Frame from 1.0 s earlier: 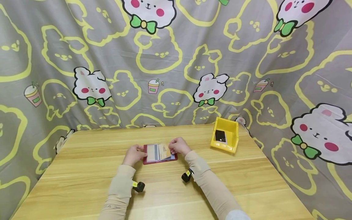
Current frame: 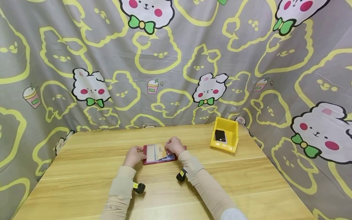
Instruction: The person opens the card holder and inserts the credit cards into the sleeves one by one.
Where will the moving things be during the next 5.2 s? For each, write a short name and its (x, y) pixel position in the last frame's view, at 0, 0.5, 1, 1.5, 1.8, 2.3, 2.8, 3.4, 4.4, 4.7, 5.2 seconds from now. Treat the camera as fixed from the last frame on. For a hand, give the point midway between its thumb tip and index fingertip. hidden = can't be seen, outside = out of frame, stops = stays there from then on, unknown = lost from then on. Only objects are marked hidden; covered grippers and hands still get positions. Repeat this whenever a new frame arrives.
gold card: (161, 152) (157, 152) (154, 153) stops
right hand: (165, 148) (162, 150) (158, 152) (157, 152) (157, 151) (168, 144) (193, 133) (219, 123) (219, 135) stops

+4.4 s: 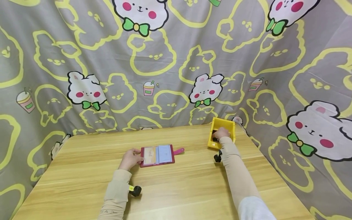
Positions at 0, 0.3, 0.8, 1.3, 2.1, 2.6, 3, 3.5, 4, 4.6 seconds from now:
black credit card: (215, 136) (215, 136) (216, 133) (217, 131) (218, 123) (210, 122) (197, 122) (169, 131) (156, 141) (155, 141)
left hand: (141, 157) (141, 157) (141, 157) (141, 157) (141, 157) (141, 157) (141, 152) (148, 143) stops
right hand: (216, 136) (216, 137) (217, 137) (222, 134) (227, 127) (218, 126) (205, 126) (178, 133) (165, 142) (165, 143)

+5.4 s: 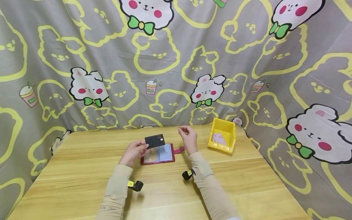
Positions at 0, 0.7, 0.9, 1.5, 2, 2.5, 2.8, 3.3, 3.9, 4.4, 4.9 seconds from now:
black credit card: (155, 141) (158, 148) (159, 150) (157, 141) (154, 145) (152, 150) (153, 152) (154, 152) (155, 153) (157, 153) (159, 153)
left hand: (147, 146) (149, 147) (150, 146) (152, 145) (149, 146) (147, 150) (148, 151) (148, 152) (149, 152) (152, 153) (153, 154)
right hand: (178, 129) (167, 148) (167, 151) (165, 146) (171, 143) (177, 144) (178, 147) (182, 151) stops

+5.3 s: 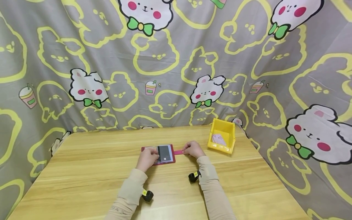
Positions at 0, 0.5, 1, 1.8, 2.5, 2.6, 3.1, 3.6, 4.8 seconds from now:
black credit card: (164, 153) (165, 152) (163, 151) (152, 155) stops
left hand: (158, 156) (162, 160) (162, 160) (145, 164) stops
right hand: (183, 153) (183, 153) (183, 153) (183, 153) (191, 139) (196, 134) (221, 123) (218, 130) (217, 132)

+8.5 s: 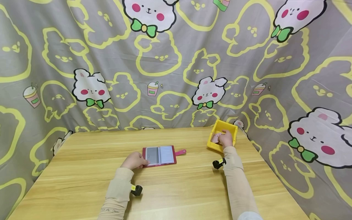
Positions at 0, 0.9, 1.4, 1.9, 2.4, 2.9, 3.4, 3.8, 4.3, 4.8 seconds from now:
pale pink card: (216, 137) (219, 128) (204, 128) (184, 136) (171, 142) (164, 152) (163, 154) (162, 154) (161, 155) (158, 154)
right hand: (222, 135) (227, 127) (212, 128) (190, 136) (175, 145) (168, 153) (167, 155) (166, 155) (165, 155) (163, 155)

